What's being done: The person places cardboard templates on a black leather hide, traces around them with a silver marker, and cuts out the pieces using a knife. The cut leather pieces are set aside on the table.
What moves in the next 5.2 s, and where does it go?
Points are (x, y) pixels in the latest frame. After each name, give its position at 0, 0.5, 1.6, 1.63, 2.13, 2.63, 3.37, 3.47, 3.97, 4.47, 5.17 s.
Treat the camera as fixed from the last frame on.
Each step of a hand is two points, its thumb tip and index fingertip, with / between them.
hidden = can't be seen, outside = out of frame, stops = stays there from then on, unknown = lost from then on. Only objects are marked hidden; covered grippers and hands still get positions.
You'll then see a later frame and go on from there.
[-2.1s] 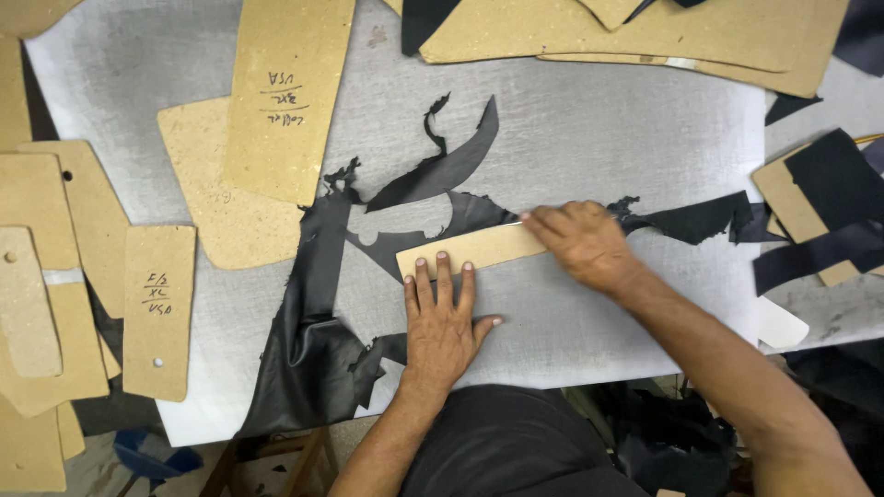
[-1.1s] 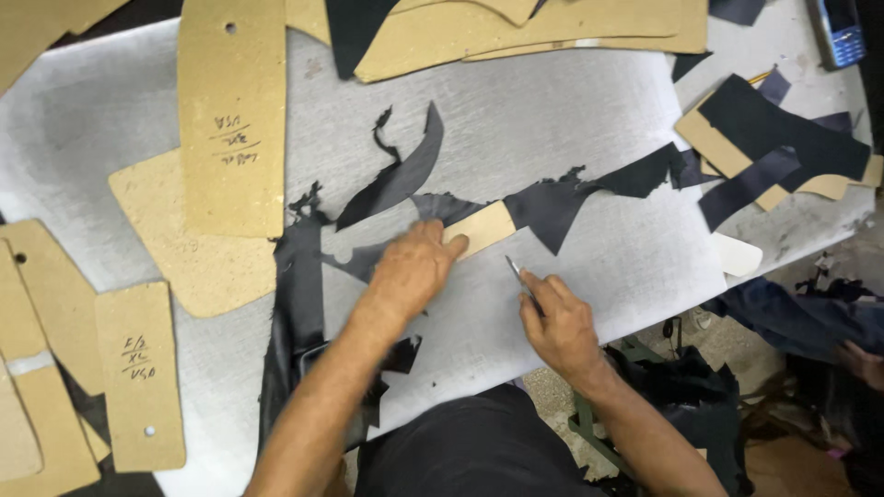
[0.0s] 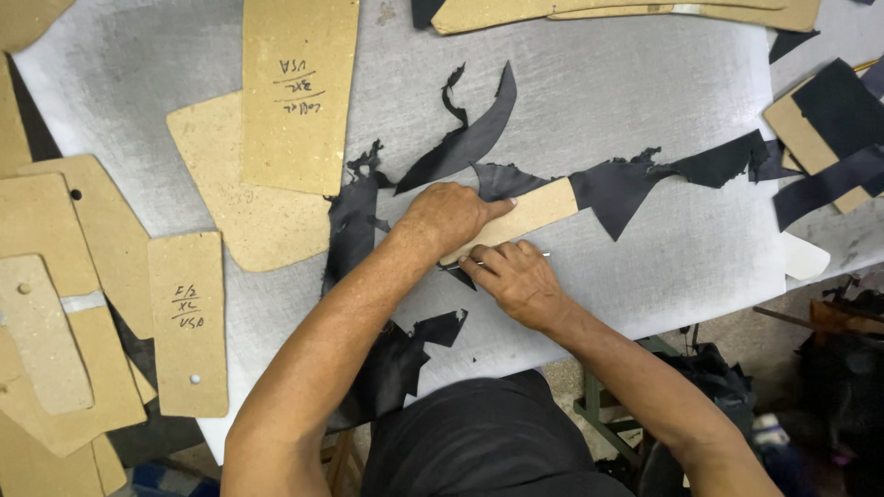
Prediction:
silver cutting knife: (504, 260) (569, 279) (847, 210) (812, 208) (536, 228) (390, 134) (675, 340) (792, 311) (738, 221) (704, 195) (709, 229)
plain narrow cardboard strip template: (508, 221) (533, 211) outside outside outside stops
long jagged black leather scrap: (663, 170) (663, 170) (641, 178) (636, 178) (447, 403) (343, 435) hidden hidden hidden hidden hidden
large black leather hide: (373, 352) (373, 352) (373, 352) (373, 352) (373, 352) (323, 401) (374, 425) (366, 344) (482, 219) (487, 218) (537, 228)
curved black leather scrap: (466, 141) (466, 141) (466, 141) (466, 141) (466, 141) (481, 109) (604, 347) (706, 322) (854, 202) stops
small pointed black leather scrap: (504, 179) (504, 179) (504, 179) (504, 179) (504, 179) (418, 208) (694, 218) (732, 219) outside stops
left hand: (470, 230)/(511, 204) (475, 243)/(488, 201) (579, 198)/(560, 182) (575, 202)/(557, 191) (425, 461)/(416, 457) (307, 426)/(276, 425) (162, 465)/(125, 481) (299, 328)/(273, 334) (397, 244)/(393, 214) (504, 268)/(528, 245) (511, 227)/(471, 180)
right hand: (486, 273)/(465, 264) (593, 297)/(581, 273) (825, 190)/(846, 178) (795, 190)/(811, 178) (544, 226)/(532, 203) (397, 147)/(400, 117) (639, 347)/(638, 349) (743, 318)/(743, 318) (731, 231)/(741, 224) (689, 197)/(719, 176) (705, 227)/(737, 201)

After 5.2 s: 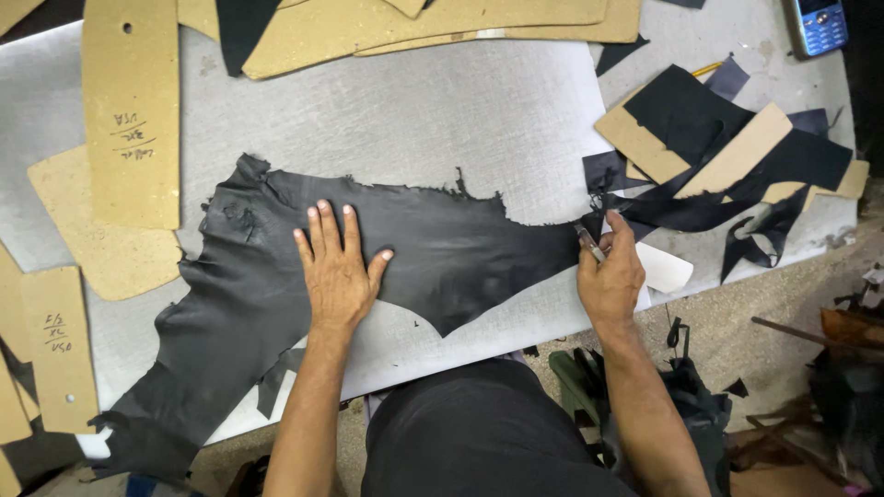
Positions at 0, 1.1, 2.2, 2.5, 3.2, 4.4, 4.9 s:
silver cutting knife: (591, 244) (537, 283) (559, 282) (589, 271) (592, 228) hidden (622, 213)
large black leather hide: (359, 255) (342, 249) (352, 249) (336, 254) (355, 241) (488, 233) (418, 229)
left hand: (389, 251)/(345, 209) (330, 250)/(300, 195) (149, 271)/(146, 249) (119, 429)/(100, 429) (170, 453)/(211, 429) (198, 349)/(212, 349) (136, 302)/(116, 321)
right hand: (588, 243)/(614, 215) (539, 275)/(545, 268) (556, 260)/(562, 262) (575, 254)/(595, 253) (568, 236)/(578, 247) (762, 329)/(767, 337) (596, 218)/(627, 212)

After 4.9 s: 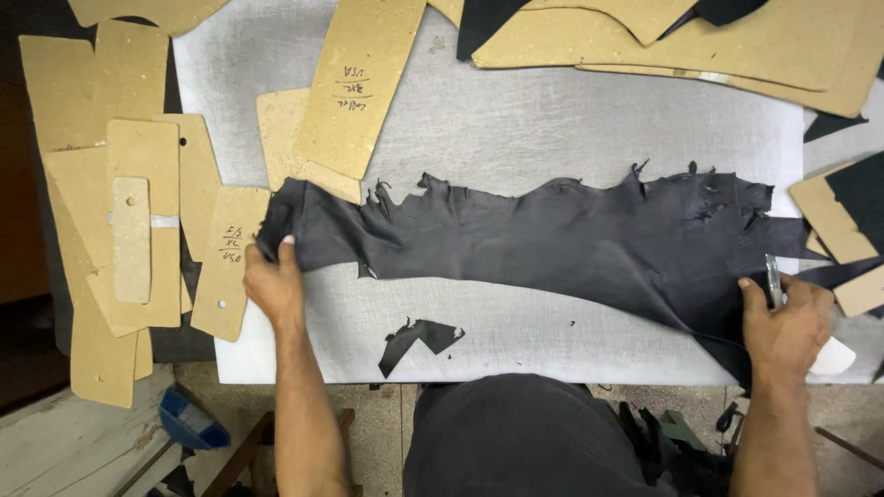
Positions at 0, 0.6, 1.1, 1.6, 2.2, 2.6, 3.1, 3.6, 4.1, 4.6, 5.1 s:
silver cutting knife: (773, 282) (775, 282) (764, 275) (788, 265) (644, 356) (608, 368) (617, 330) (608, 315) (609, 317) (619, 321) (464, 217)
large black leather hide: (566, 242) (567, 257) (570, 249) (568, 248) (623, 235) stops
large cardboard collar template: (356, 76) (356, 76) (356, 76) (356, 76) (364, 67) (452, 99) (529, 274) (515, 258) (511, 260) (510, 264) (520, 260)
left hand: (288, 236)/(267, 249) (291, 272)/(251, 259) (586, 300)/(568, 235) (516, 284)/(513, 222) (386, 158)/(321, 106) (409, 208)/(382, 129) (437, 313)/(435, 274) (427, 291)/(423, 266) (428, 290)/(423, 268) (427, 295)/(418, 272) (516, 297)/(474, 239)
right hand: (742, 278)/(779, 281) (733, 280)/(777, 272) (752, 272)/(765, 267) (763, 244)/(774, 248) (639, 346)/(644, 343) (605, 362)/(608, 357) (609, 331)/(622, 312) (601, 313)/(609, 293) (601, 311)/(609, 293) (609, 317)/(627, 296) (482, 238)/(468, 214)

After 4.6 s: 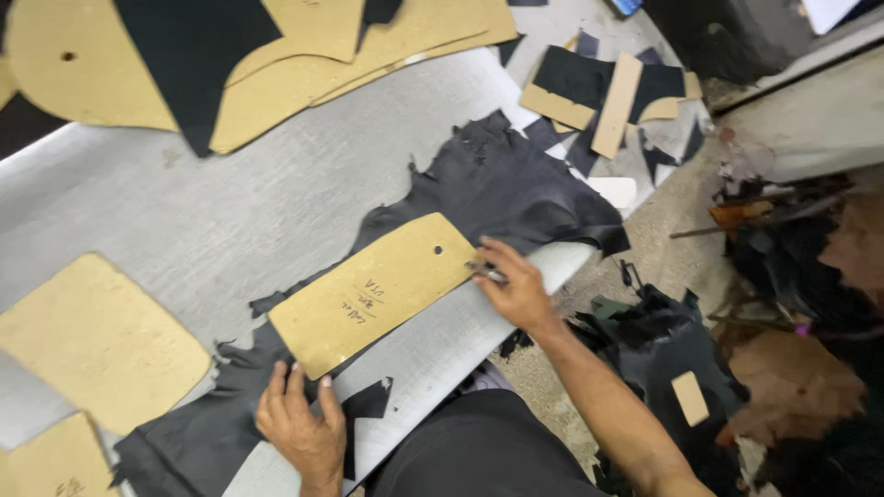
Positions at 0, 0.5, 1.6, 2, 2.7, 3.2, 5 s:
silver cutting knife: (488, 272) (309, 287) (450, 217) (444, 233) (477, 325) hidden (513, 251)
large black leather hide: (435, 204) (435, 204) (435, 204) (435, 204) (435, 204) (435, 204) (511, 174)
large cardboard collar template: (376, 294) (381, 285) (372, 297) (365, 300) (379, 289) (398, 279) (370, 301)
left hand: (329, 377)/(304, 364) (404, 315)/(333, 297) (392, 332)/(322, 309) (452, 281)/(433, 242) (394, 289)/(397, 282) (372, 266)/(359, 265) (353, 344)/(312, 284)
right hand: (479, 274)/(478, 250) (339, 292)/(310, 281) (480, 220)/(452, 209) (458, 246)/(446, 227) (480, 343)/(474, 323) (295, 336)/(299, 319) (512, 255)/(508, 228)

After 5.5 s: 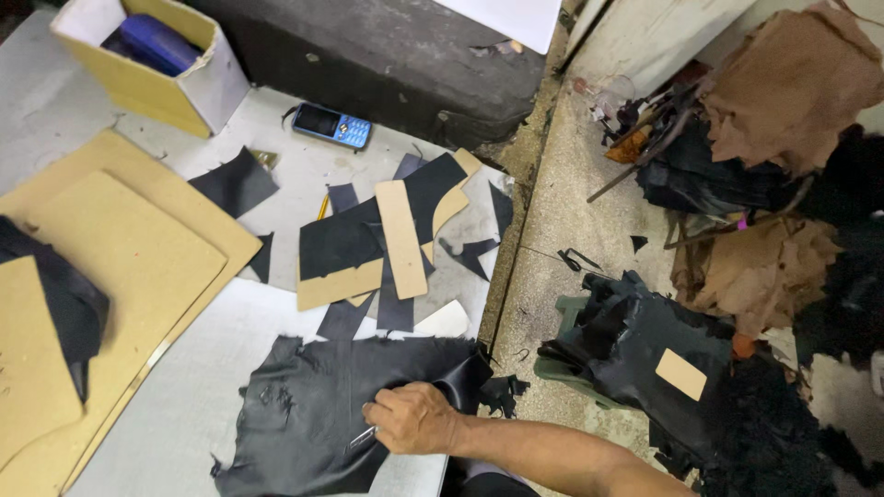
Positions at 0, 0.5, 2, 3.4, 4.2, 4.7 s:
silver cutting knife: (365, 436) (358, 442) (351, 408) outside outside (355, 418)
large cardboard collar template: outside outside hidden (329, 293) stops
black leather collar panel: hidden outside hidden (314, 243) stops
right hand: (377, 422)/(370, 412) (371, 427)/(364, 416) (350, 423)/(354, 412) outside/(294, 493) outside (336, 425)/(334, 409)

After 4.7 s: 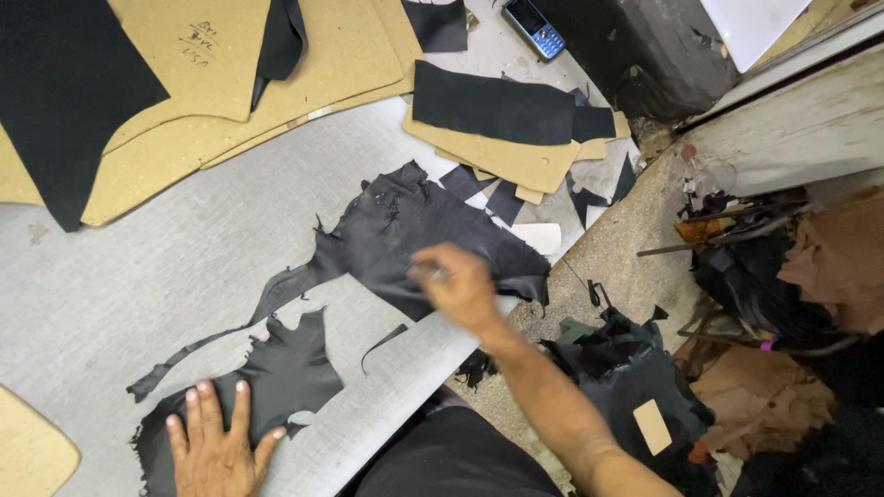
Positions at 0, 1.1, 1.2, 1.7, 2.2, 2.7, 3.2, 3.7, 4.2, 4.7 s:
silver cutting knife: (431, 272) (325, 436) (323, 447) (328, 456) (266, 396) (225, 414) (327, 352) (384, 406) (323, 427) (256, 451)
small rounded cardboard template with hole: hidden outside outside (215, 455) (234, 425) (238, 422) (240, 423) (250, 417) (264, 406) (256, 411)
fringed black leather offcut: (249, 400) (198, 422) stops
left hand: (287, 425)/(243, 376) outside outside (212, 475)/(209, 459) (322, 458)/(267, 432) (325, 450)/(272, 423) (325, 417)/(291, 373) (291, 409)/(302, 367) (263, 393)/(297, 368) (249, 421)/(291, 369)
right hand: (414, 267)/(417, 255) (318, 424)/(313, 421) (312, 428)/(310, 426) (315, 433)/(318, 429) (299, 396)/(268, 387) (266, 403)/(231, 400) (343, 363)/(334, 342) (390, 428)/(386, 406) (222, 483)/(211, 463) (279, 460)/(250, 461)

